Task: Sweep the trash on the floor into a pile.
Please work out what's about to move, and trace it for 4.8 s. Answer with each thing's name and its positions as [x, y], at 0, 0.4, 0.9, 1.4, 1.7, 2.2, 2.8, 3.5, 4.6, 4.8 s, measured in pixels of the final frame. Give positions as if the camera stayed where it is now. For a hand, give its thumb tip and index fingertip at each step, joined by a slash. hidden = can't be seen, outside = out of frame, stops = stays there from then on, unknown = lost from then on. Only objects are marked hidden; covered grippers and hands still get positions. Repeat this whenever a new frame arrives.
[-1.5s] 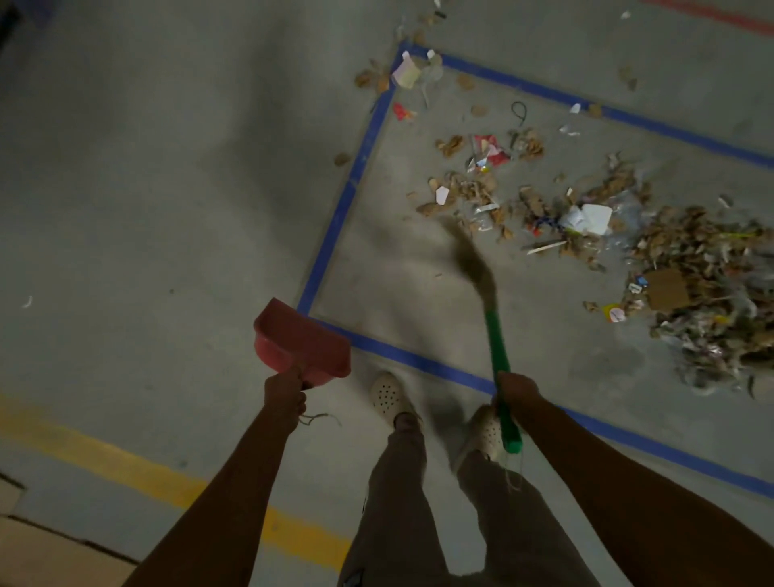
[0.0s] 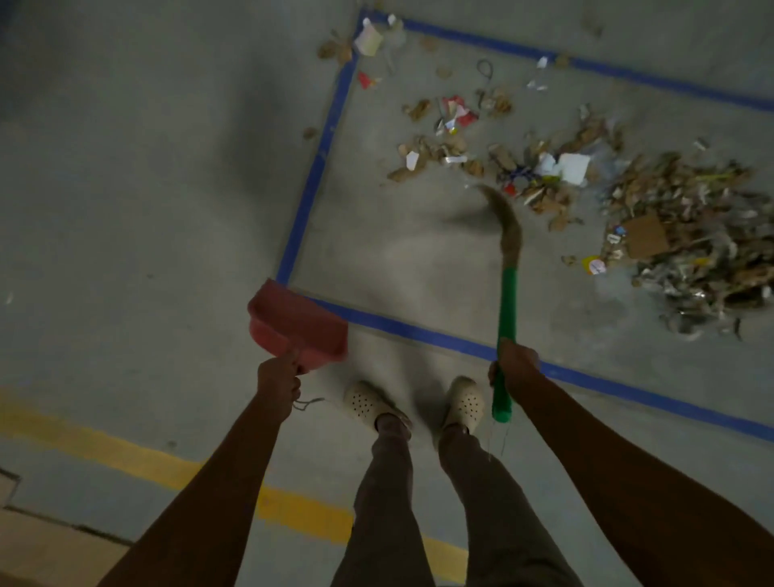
red plastic dustpan: [298, 327] [239, 282] [181, 207] [209, 117] [264, 96] [323, 46] outside outside outside outside
grass broom with green handle: [509, 290] [455, 248] [325, 183] [310, 134] [425, 152] [502, 101] [351, 29] [382, 62] outside outside
pile of cardboard, paper and plastic scraps: [671, 230] [645, 210] [645, 210] [645, 210] [588, 38] outside outside outside outside outside
left hand: [298, 352]/[301, 361] [243, 313]/[245, 321] [183, 236]/[181, 249] [202, 147]/[202, 150] [248, 124]/[246, 122] [303, 71]/[300, 78] [240, 4]/[225, 16] outside outside outside
right hand: [502, 344]/[494, 363] [452, 326]/[438, 350] [334, 245]/[338, 265] [320, 173]/[318, 186] [410, 189]/[406, 198] [450, 156]/[437, 165] [317, 84]/[309, 101] [354, 90]/[350, 102] outside outside

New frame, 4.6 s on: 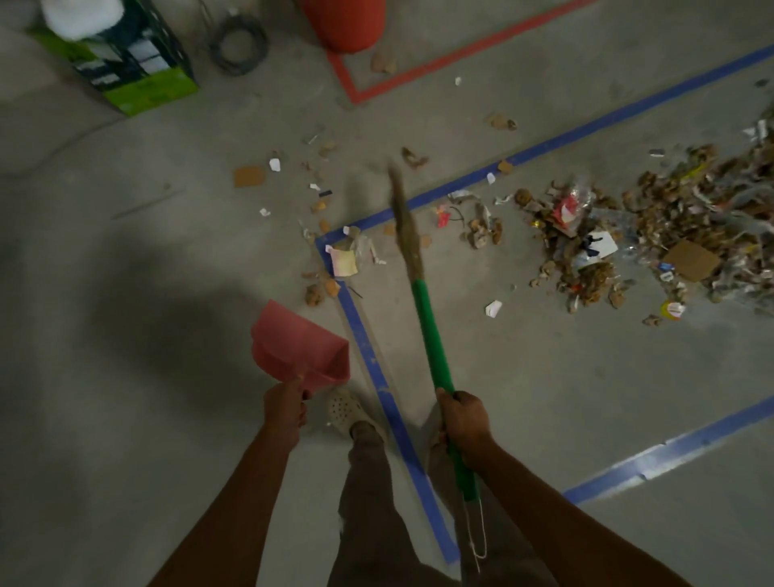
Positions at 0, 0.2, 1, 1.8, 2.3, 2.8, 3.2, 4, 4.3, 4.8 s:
red plastic dustpan: [300, 349] [271, 354] [275, 311] [252, 298] [253, 288] [202, 294] [206, 285] [294, 180] [252, 178] [135, 183]
grass broom with green handle: [427, 315] [343, 323] [486, 292] [352, 317] [465, 292] [279, 267] [329, 276] [466, 185] [366, 167] [200, 189]
pile of cardboard, paper and plastic scraps: [677, 230] [677, 230] [603, 209] [576, 189] [588, 176] [521, 184] [491, 182] [629, 93] [582, 96] [582, 96]
left hand: [303, 374]/[305, 390] [272, 384]/[272, 392] [270, 336]/[268, 349] [248, 317]/[247, 335] [249, 305]/[246, 326] [202, 317]/[199, 331] [206, 310]/[204, 317] [289, 196]/[284, 218] [248, 190]/[245, 218] [136, 196]/[133, 216]
right hand: [442, 390]/[441, 410] [368, 379]/[374, 398] [468, 330]/[459, 342] [362, 362]/[363, 379] [440, 348]/[428, 362] [299, 326]/[301, 342] [338, 313]/[340, 323] [446, 241]/[437, 254] [366, 225]/[365, 242] [209, 222]/[217, 234]

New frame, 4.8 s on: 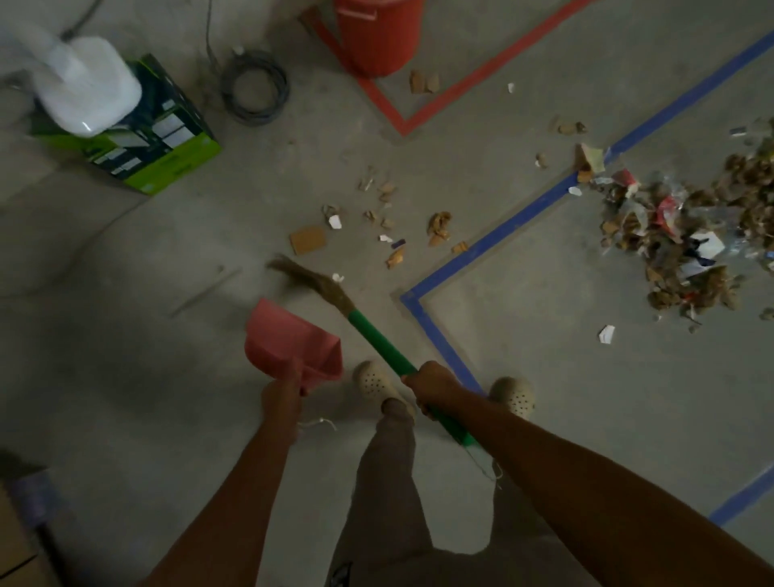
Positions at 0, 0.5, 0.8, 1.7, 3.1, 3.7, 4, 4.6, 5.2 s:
red plastic dustpan: [294, 345] [331, 318] [354, 302] [241, 268] [302, 197] [349, 148] [318, 151] [313, 90] [371, 89]
grass broom with green handle: [373, 335] [537, 312] [614, 321] [340, 260] [448, 216] [452, 124] [369, 141] [460, 82] [494, 81]
pile of cardboard, paper and plastic scraps: [701, 230] [719, 221] outside [558, 173] [644, 154] [699, 118] [699, 118] [625, 76] [652, 81]
left hand: [301, 361]/[305, 386] [332, 331]/[333, 361] [353, 318]/[351, 346] [241, 283]/[243, 308] [298, 208]/[293, 233] [344, 163]/[336, 184] [314, 162]/[310, 179] [310, 99]/[301, 117] [367, 97]/[358, 117]
right hand: [401, 376]/[413, 388] [524, 356]/[520, 366] [585, 376]/[575, 389] [353, 299]/[358, 312] [441, 260]/[437, 276] [450, 195]/[447, 205] [381, 183]/[386, 195] [426, 133]/[416, 145] [473, 118]/[466, 124]

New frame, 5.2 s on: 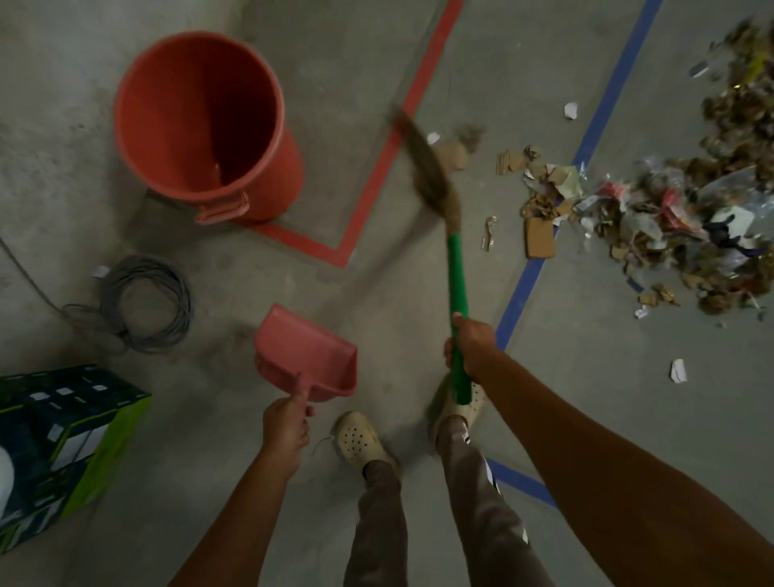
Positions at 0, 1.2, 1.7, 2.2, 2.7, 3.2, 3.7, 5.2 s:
red plastic dustpan: [305, 353] [399, 327] [203, 502] outside [195, 523] [173, 542] [183, 537] [441, 333]
grass broom with green handle: [456, 257] [683, 307] [354, 466] [229, 554] [419, 447] [223, 507] [374, 434] [617, 320]
pile of cardboard, paper and plastic scraps: [695, 206] outside [693, 202] stops
left hand: [308, 373]/[311, 403] [388, 364]/[391, 382] [208, 531]/[213, 557] outside [200, 550]/[206, 578] [178, 567]/outside [183, 565]/[189, 586] [425, 364]/[426, 384]
right hand: [455, 317]/[451, 333] [646, 410]/[627, 423] [389, 567]/[392, 585] outside [422, 550]/[420, 567] [266, 568]/[286, 569] [370, 496]/[367, 517] [609, 423]/[600, 443]

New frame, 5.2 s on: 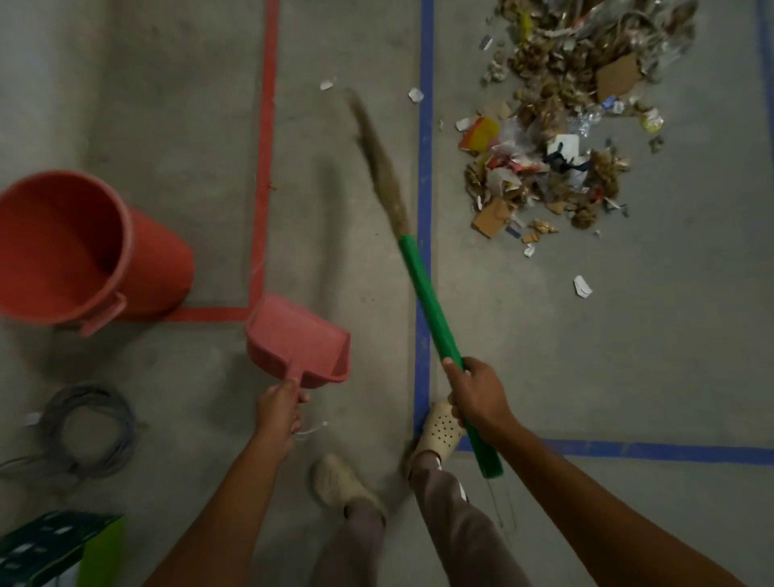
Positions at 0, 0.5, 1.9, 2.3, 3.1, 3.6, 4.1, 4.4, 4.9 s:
red plastic dustpan: [299, 343] [226, 316] [296, 200] [312, 138] [336, 48] outside outside outside outside
grass broom with green handle: [418, 272] [323, 290] [481, 132] [399, 82] [508, 45] outside [513, 13] [477, 102] [451, 65]
pile of cardboard, paper and plastic scraps: [562, 109] [562, 109] [561, 4] outside outside outside outside outside outside
left hand: [295, 375]/[299, 391] [225, 341]/[229, 359] [284, 233]/[288, 237] [304, 169]/[307, 177] [322, 68]/[321, 74] outside outside outside outside
right hand: [446, 358]/[447, 377] [344, 335]/[354, 352] [480, 201]/[472, 215] [426, 157]/[427, 179] [483, 97]/[471, 106] [480, 49]/[462, 62] [436, 65]/[412, 72] [407, 119]/[384, 109] [402, 62]/[385, 72]

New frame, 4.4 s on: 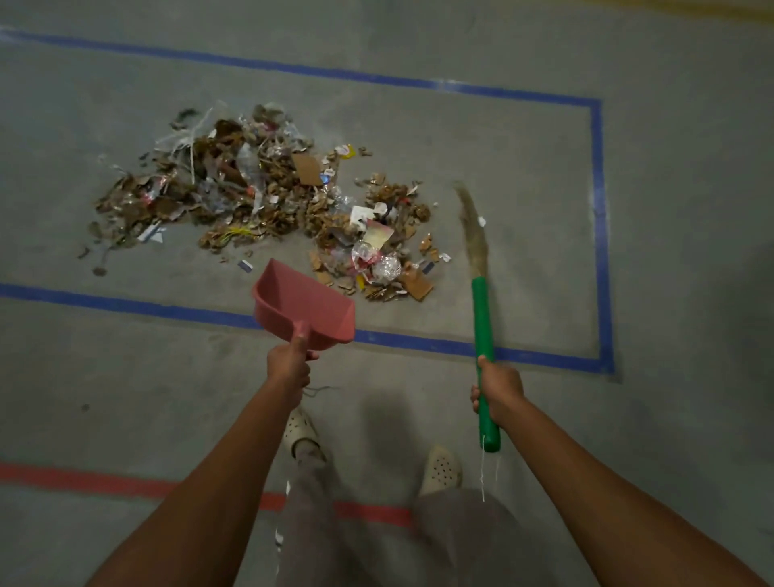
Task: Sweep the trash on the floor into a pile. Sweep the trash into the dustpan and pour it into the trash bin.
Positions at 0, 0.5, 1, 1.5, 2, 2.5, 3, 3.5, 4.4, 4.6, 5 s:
red plastic dustpan: [304, 307] [255, 298] [203, 270] [179, 246] [217, 299] [197, 294] [168, 259] [227, 222] [333, 202] [334, 228] [321, 251]
grass broom with green handle: [481, 303] [347, 309] [270, 246] [267, 220] [331, 334] [280, 290] [287, 229] [348, 193] [457, 217] [418, 231] [370, 232]
pile of cardboard, paper and plastic scraps: [266, 200] [246, 201] [214, 176] [218, 179] [218, 179] [226, 180] [253, 185] [253, 185] [253, 185] [294, 172] [286, 202]
left hand: [306, 321]/[314, 347] [253, 310]/[255, 329] [202, 282]/[202, 303] [180, 259]/[181, 284] [213, 310]/[217, 331] [194, 308]/[194, 329] [168, 273]/[162, 291] [229, 233]/[229, 246] [332, 212]/[332, 237] [333, 235]/[331, 255] [321, 260]/[319, 268]
right hand: [482, 358]/[477, 378] [341, 353]/[343, 369] [277, 301]/[284, 314] [281, 293]/[292, 307] [317, 378]/[317, 393] [279, 347]/[290, 360] [302, 306]/[315, 326] [365, 275]/[371, 301] [467, 257]/[468, 272] [428, 276]/[430, 284] [389, 274]/[393, 277]

